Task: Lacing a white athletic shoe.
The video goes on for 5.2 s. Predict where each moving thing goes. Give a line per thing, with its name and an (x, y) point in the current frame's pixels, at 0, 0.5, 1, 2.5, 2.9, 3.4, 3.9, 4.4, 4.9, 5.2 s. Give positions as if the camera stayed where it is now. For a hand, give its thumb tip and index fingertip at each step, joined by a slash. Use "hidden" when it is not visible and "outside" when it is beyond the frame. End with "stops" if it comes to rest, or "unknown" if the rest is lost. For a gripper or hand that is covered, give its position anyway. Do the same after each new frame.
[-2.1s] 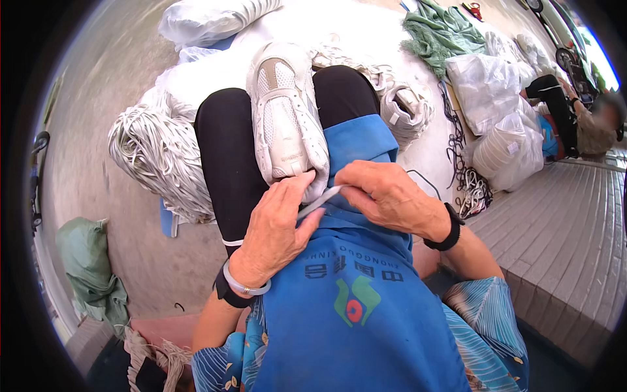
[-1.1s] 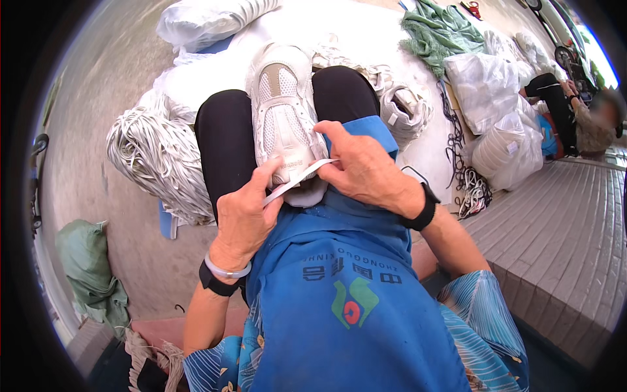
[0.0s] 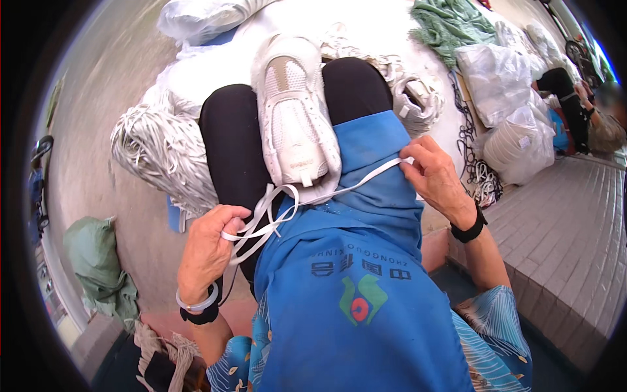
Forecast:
flat white shoelace: (289, 201) (270, 216) (305, 204) (317, 180) (312, 178) (244, 195) (304, 191) stops
left hand: (239, 220)/(243, 212) (237, 205)/(234, 182) (223, 217)/(217, 198) (237, 149)/(262, 148) (297, 139)/(314, 146) (335, 175)/(336, 171) (240, 123)/(243, 120) (279, 114)/(270, 117) (279, 117)/(270, 117) (280, 122)/(271, 121)
right hand: (406, 166)/(403, 156) (341, 207)/(328, 199) (429, 136)/(423, 124) (369, 123)/(362, 109) (339, 166)/(328, 151) (321, 143)/(322, 147) (318, 104)/(315, 102) (311, 103)/(313, 102) (307, 104)/(310, 109) (301, 109)/(305, 107)

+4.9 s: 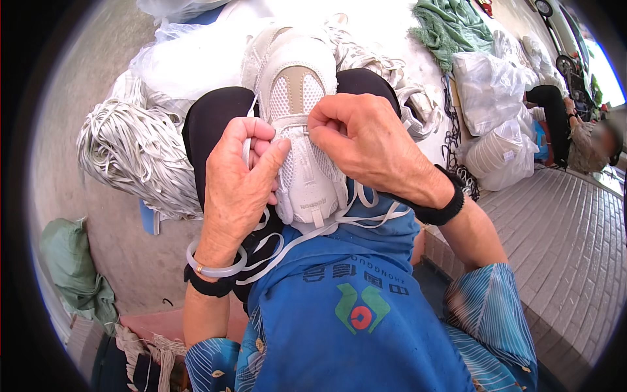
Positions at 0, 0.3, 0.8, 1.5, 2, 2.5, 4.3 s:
white athletic shoe: (299, 132) (301, 128) (296, 126) (298, 114) (301, 129) stops
flat white shoelace: (312, 233) (313, 234) (312, 234) (298, 245) (297, 250) (297, 251) (224, 177)
left hand: (287, 141)/(274, 137) (289, 146)/(275, 142) (283, 142)/(273, 137) (260, 150)/(256, 145) (230, 153)/(239, 131) (246, 159)/(254, 150) unknown
right hand: (325, 130)/(326, 135) (315, 132)/(318, 129) (312, 140)/(308, 124) (296, 148)/(287, 140) (297, 173)/(291, 170) (284, 158)/(267, 153) (345, 162)/(340, 148)

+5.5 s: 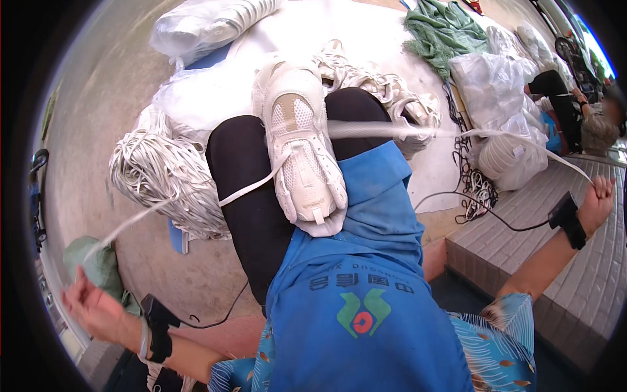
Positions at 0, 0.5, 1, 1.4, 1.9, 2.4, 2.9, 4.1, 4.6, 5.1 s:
flat white shoelace: (292, 149) (299, 148) (296, 148) (296, 142) (294, 146) (293, 143) (297, 142) (294, 141) (293, 141) (301, 136)
left hand: (75, 280)/(67, 269) (253, 167)/(254, 157) (269, 164)/(264, 172) (259, 150)/(251, 160) (262, 166)/(260, 164) (252, 150)/(251, 145) (262, 172)/(265, 164) (272, 142)/(270, 147) (271, 140)/(264, 141) (309, 155)/(287, 140)
right hand: (605, 173)/(605, 173) (355, 141)/(346, 118) (331, 147)/(327, 140) (338, 132)/(337, 128) (322, 148)/(328, 151) (336, 141)/(338, 136) (345, 155)/(339, 149) (321, 133)/(321, 133) (316, 141)/(322, 133) (327, 163)/(326, 135)

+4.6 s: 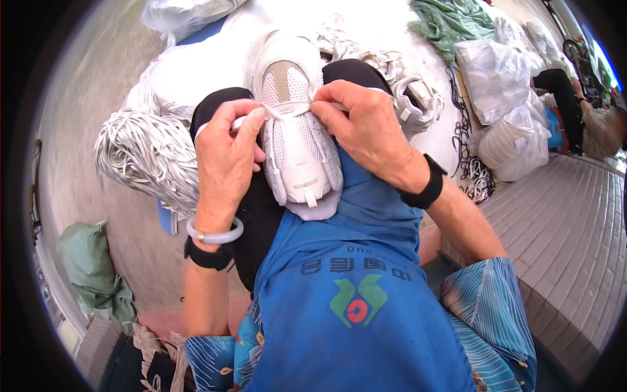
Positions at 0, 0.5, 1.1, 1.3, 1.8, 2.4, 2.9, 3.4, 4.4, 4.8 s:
flat white shoelace: (289, 112) (299, 107) (306, 104) (306, 103) (305, 104) (305, 104) (306, 107) (306, 118) (287, 114) (274, 112)
left hand: (264, 110)/(257, 111) (307, 128)/(282, 111) (305, 114)/(283, 112) (303, 114)/(284, 116) (303, 115)/(284, 118) (304, 117)/(286, 119) (302, 120)/(287, 120) (305, 136)/(297, 129) (274, 151)/(255, 116) (270, 144)/(259, 112)
right hand: (315, 113)/(322, 105) (326, 139)/(327, 107) (337, 127)/(331, 95) (340, 126)/(329, 95) (332, 130)/(326, 101) (334, 129)/(328, 101) (337, 126)/(330, 112) (331, 146)/(324, 129) (295, 208)/(290, 194) (285, 129)/(299, 125)

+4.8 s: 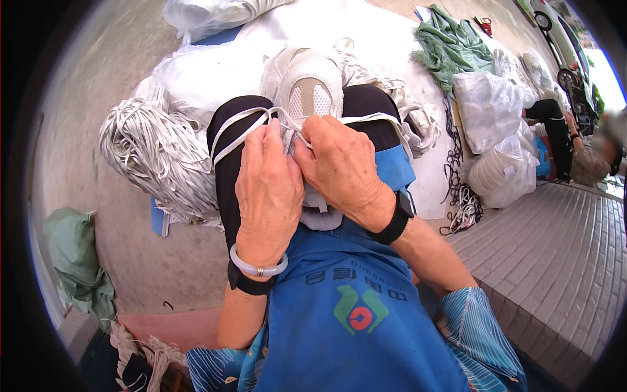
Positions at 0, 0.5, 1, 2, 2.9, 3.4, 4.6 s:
flat white shoelace: (292, 125) (293, 122) (294, 128) (303, 125) (341, 148) (356, 216) (317, 203)
left hand: (285, 154)/(278, 123) (274, 144)/(282, 115) (278, 145)/(281, 122) (308, 172)/(292, 130) (303, 182)/(297, 161) (365, 194)/(387, 203) (282, 127)/(280, 122)
right hand: (300, 143)/(313, 140) (300, 138)/(311, 134) (302, 141)/(312, 137) (331, 159)/(341, 157) (508, 166)/(502, 182) (517, 222)/(503, 238) (311, 194)/(306, 221)

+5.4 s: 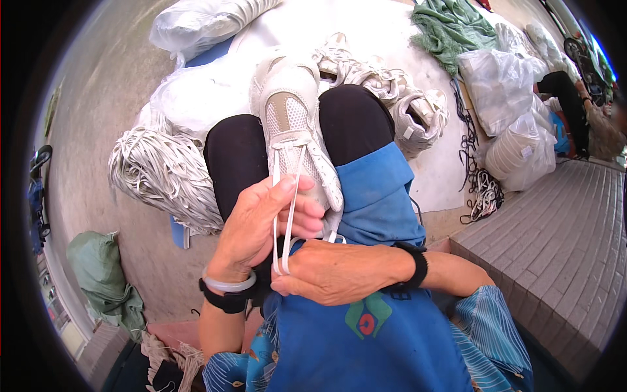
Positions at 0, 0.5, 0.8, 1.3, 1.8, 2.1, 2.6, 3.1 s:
flat white shoelace: (287, 230) (284, 233) (287, 230) (261, 206) (248, 205) (267, 192) (275, 189) (312, 251)
left hand: (287, 173)/(307, 189) (252, 172)/(270, 183) (253, 187)/(257, 171) (147, 167)/(151, 183) (114, 186)/(128, 209) (120, 179)/(129, 205) (125, 191)/(137, 224) (210, 269)/(217, 295)
right hand: (286, 286)/(297, 286) (325, 263)/(331, 252) (354, 217)/(354, 207) (424, 211)/(419, 211) (444, 148)/(436, 155) (461, 141)/(458, 145) (458, 139)/(449, 138) (433, 146)/(428, 141)

